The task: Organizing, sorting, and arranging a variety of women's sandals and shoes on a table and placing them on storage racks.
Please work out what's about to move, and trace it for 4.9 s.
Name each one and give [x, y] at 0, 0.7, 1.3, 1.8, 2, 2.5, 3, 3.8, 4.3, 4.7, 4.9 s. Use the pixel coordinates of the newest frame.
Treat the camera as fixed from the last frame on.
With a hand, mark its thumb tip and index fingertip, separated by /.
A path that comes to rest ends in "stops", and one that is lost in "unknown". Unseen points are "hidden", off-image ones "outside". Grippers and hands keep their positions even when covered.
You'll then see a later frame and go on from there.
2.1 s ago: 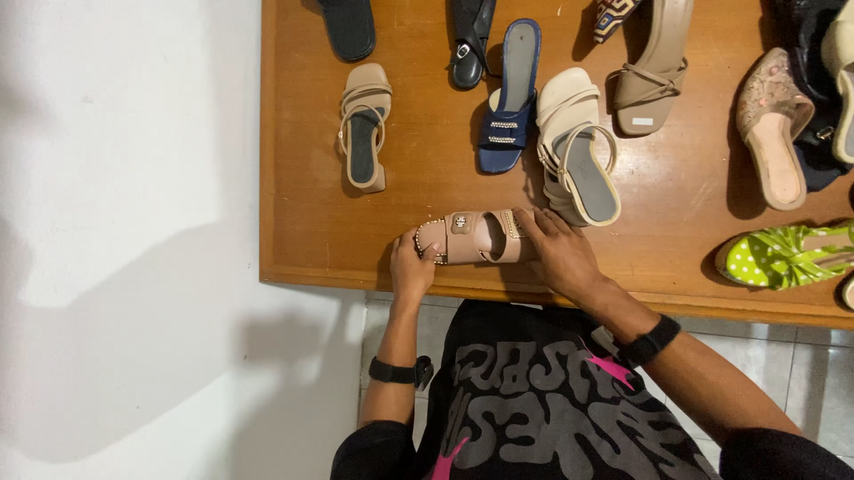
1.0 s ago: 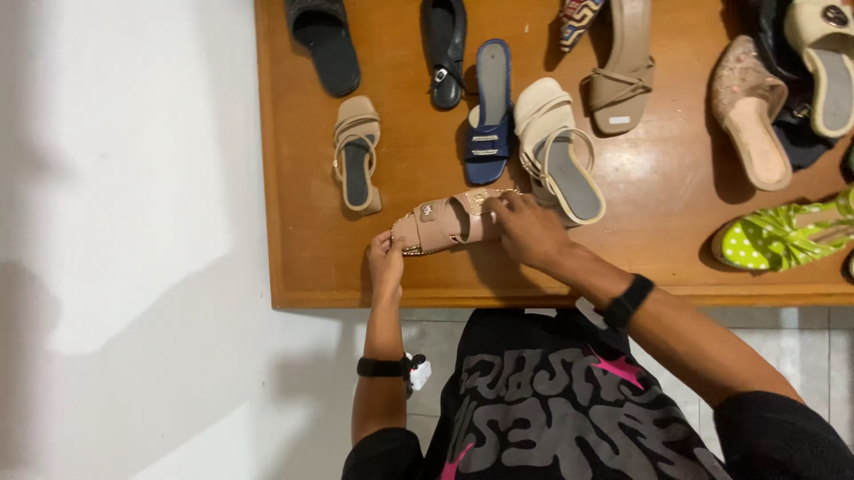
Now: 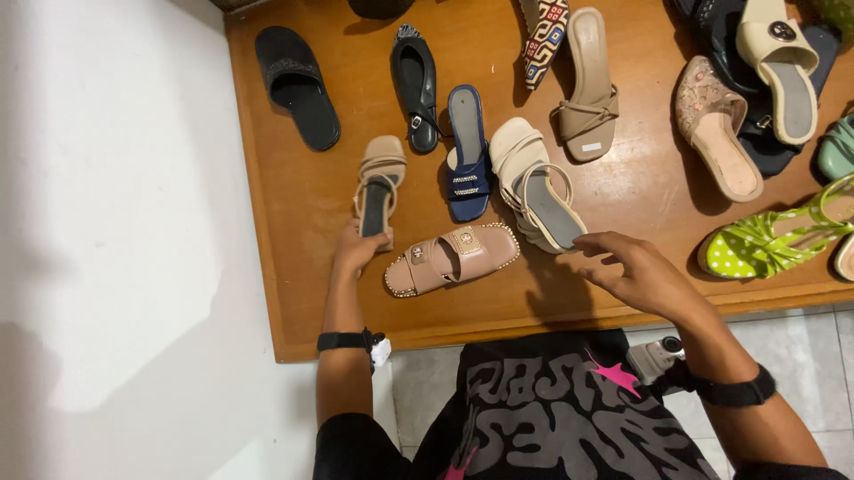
beige strappy block-heel sandal: [379, 189] [387, 193] [388, 179] [386, 171] [373, 167] [361, 171] [358, 181] [371, 146] [388, 162] stops
beige strappy block-heel sandal: hidden hidden outside outside outside outside [349, 25] [366, 177] [377, 174] stops
left hand: [385, 234]/[370, 223] [386, 236]/[379, 228] [389, 226]/[385, 218] [393, 222]/[389, 215] [390, 216]/[389, 210] [377, 217]/[366, 212] [383, 210]/[374, 216] [385, 219]/[381, 213] [377, 212]/[373, 212] [393, 208]/[375, 206] [396, 212]/[377, 203]
right hand: [585, 273]/[576, 241] [579, 242]/[576, 214] [511, 10]/outside outside outside outside outside [391, 197]/[389, 178] [403, 195]/[401, 176] [413, 199]/[412, 184] [407, 193]/[406, 172]

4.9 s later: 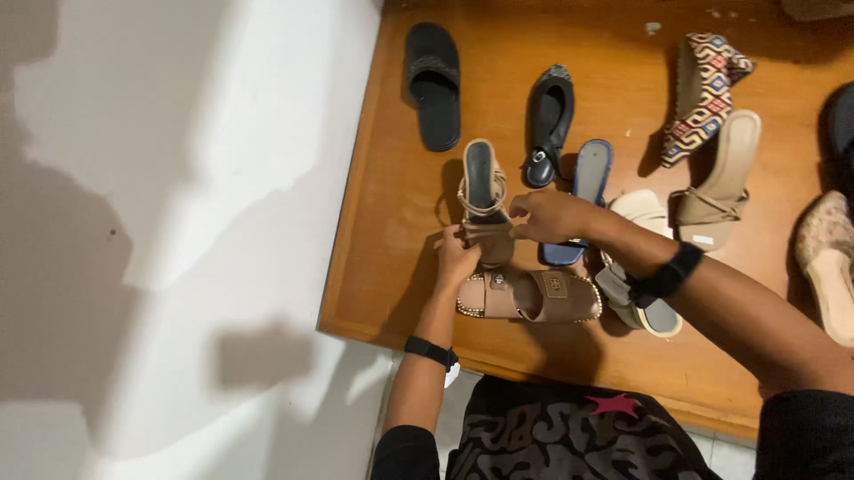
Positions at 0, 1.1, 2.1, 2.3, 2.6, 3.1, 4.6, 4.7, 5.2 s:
beige strappy block-heel sandal: [484, 203] [498, 193] [489, 206] stops
left hand: [481, 242]/[463, 226] [543, 240]/[539, 204] [819, 357]/[817, 350] [807, 358]/[805, 352] [791, 422]/[791, 390] [773, 416]/[807, 407] outside outside outside
right hand: [515, 236]/[517, 215] [794, 375]/[789, 363] outside outside outside outside outside outside outside

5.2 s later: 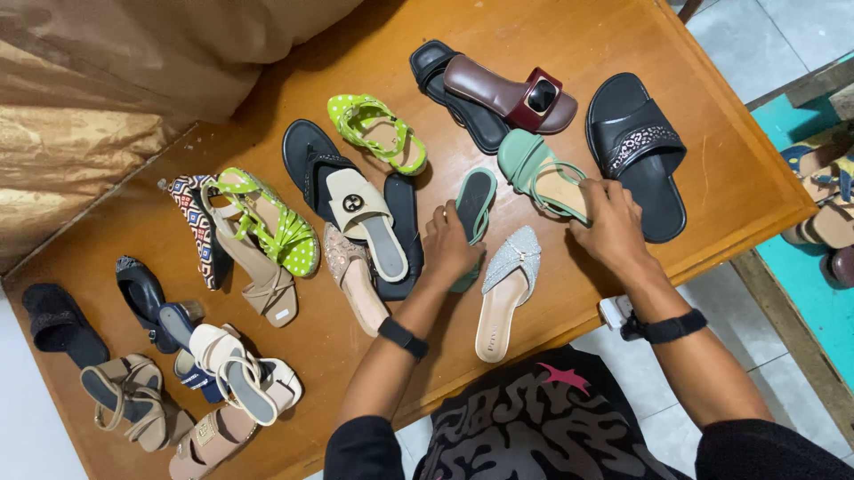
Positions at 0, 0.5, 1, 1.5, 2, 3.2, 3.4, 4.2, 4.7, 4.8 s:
mint sandal with dark insole: [470, 224] [458, 236] [328, 350] [353, 351] [350, 346] [344, 350] [342, 343] [289, 362] stops
mint sandal with tan insole: [551, 179] [559, 175] [552, 169] [568, 179] [570, 159] stops
black slide with chain-trimmed band: [635, 155] [635, 155] [635, 155] [635, 155] [647, 137] [486, 207] [465, 221] [424, 244] stops
cream strappy sandal with grey insole: [233, 373] [233, 373] [233, 373] [233, 373] [233, 373] [233, 373] [233, 373] [249, 352] [232, 356] [239, 349]
left hand: [482, 243]/[450, 198] [472, 235]/[435, 201] [334, 336]/[296, 335] [347, 333]/[298, 328] [344, 333]/[304, 331] [350, 338]/[321, 335] [354, 346]/[321, 342] [271, 414]/[260, 405] [230, 439]/[225, 427] [224, 446]/[220, 435]
right hand: [574, 225]/[582, 182] [597, 226]/[607, 185] [580, 217]/[590, 173] [586, 186]/[594, 161] [656, 150]/[647, 94] [497, 211]/[490, 163] [465, 227]/[474, 187] [382, 305]/[370, 280] [240, 402]/[219, 375] [234, 402]/[219, 363]

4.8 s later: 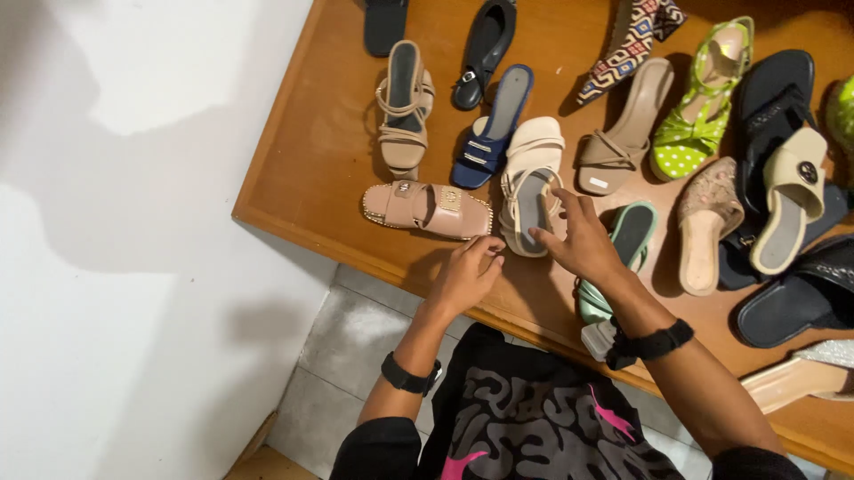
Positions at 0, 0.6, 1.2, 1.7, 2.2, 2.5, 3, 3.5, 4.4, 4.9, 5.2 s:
cream strappy sandal with grey insole: [531, 187] [534, 175] [532, 181] [534, 186] [539, 191] [537, 192] [530, 201] [515, 222] stops
geometric patterned pump: [627, 49] [627, 49] [627, 49] [627, 49] [627, 49] [627, 49] [627, 49] [632, 35] [605, 42] [594, 65] [594, 65]
left hand: [502, 258]/[502, 245] [449, 234]/[440, 218] [460, 249]/[442, 219] [441, 230]/[439, 229] [443, 229]/[431, 225] [456, 201]/[465, 175] [526, 167]/[533, 149] [605, 99]/[601, 99] [581, 95]/[580, 78] [676, 99]/[663, 89] [674, 114]/[668, 110]
right hand: [533, 233]/[552, 190] [521, 249]/[547, 188] [516, 252]/[544, 190] [522, 252]/[545, 190] [516, 259]/[546, 198] [517, 259]/[548, 204] [505, 262]/[543, 207] [583, 301]/[600, 271] [701, 353]/[713, 326] [709, 344]/[713, 316] [715, 340]/[725, 311]

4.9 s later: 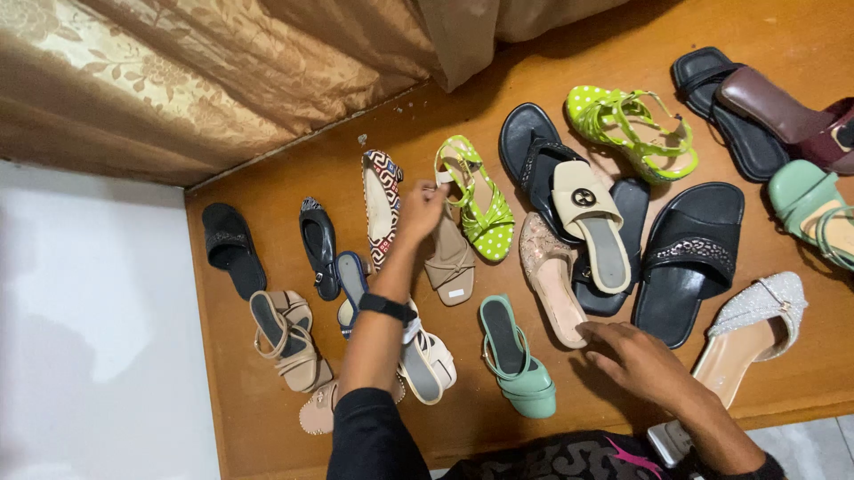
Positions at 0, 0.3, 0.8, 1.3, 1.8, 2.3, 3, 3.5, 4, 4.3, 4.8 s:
lime polka-dot strappy sandal: [475, 197] [475, 197] [473, 210] [478, 210] [473, 216] [478, 223] [476, 224] [480, 216] [465, 218] stops
left hand: [442, 190]/[432, 187] [451, 196]/[450, 194] [450, 213]/[447, 200] [469, 190]/[455, 171] [457, 193]/[464, 186] [461, 203]/[463, 191] [464, 203]/[466, 191] [461, 195]/[466, 191] [415, 266]/[421, 259] [412, 283]/[422, 273] [434, 331]/[445, 322]
right hand: [592, 358]/[583, 329] [591, 353]/[584, 320] [588, 344]/[584, 313] [589, 340]/[589, 308] [593, 341]/[589, 309] [588, 338]/[583, 307] [586, 340]/[584, 308] [589, 342]/[583, 315] [585, 336]/[586, 298] [578, 355]/[580, 318] [562, 363]/[563, 331]

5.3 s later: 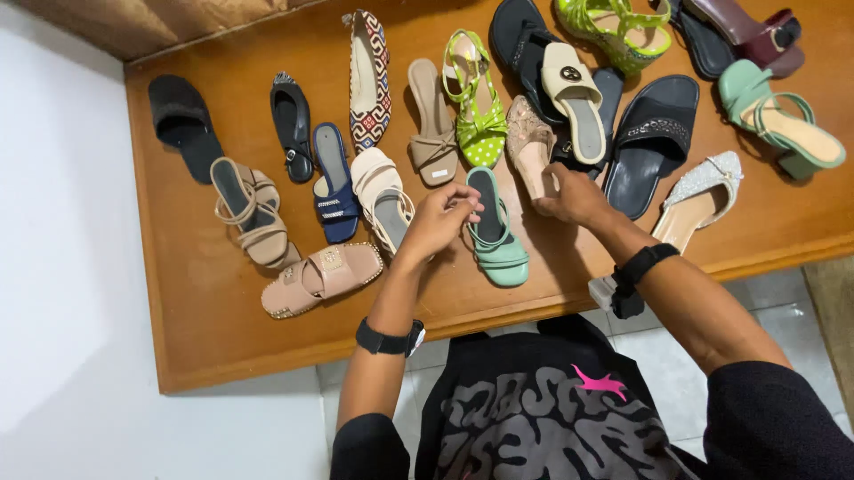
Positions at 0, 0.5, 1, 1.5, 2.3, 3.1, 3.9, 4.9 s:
black slide with chain-trimmed band: [651, 144] [651, 144] [648, 142] [641, 148] [655, 141] [675, 128] stops
pink lace pointed mule: [532, 151] [541, 171] [560, 180] stops
cream slide with round emblem: [572, 100] [572, 100] [572, 100] [572, 100] [572, 100] [571, 95] [530, 125] [563, 101]
silver glitter pointed mule: [695, 203] [695, 203] [695, 203] [695, 203] [695, 203] [700, 208] [726, 208] [738, 182]
left hand: [472, 198]/[476, 196] [526, 195]/[528, 191] [562, 189]/[559, 186] [564, 179]/[558, 179] [557, 186]/[557, 187] [579, 155]/[571, 163] [506, 175]/[505, 176] [583, 185]/[564, 176]
right hand: [534, 202]/[547, 170] [551, 226]/[549, 191] [625, 192]/[618, 171] [684, 150]/[678, 110] [689, 144]/[692, 99] [726, 206]/[717, 156] [736, 205]/[726, 156] [793, 56]/[790, 24]

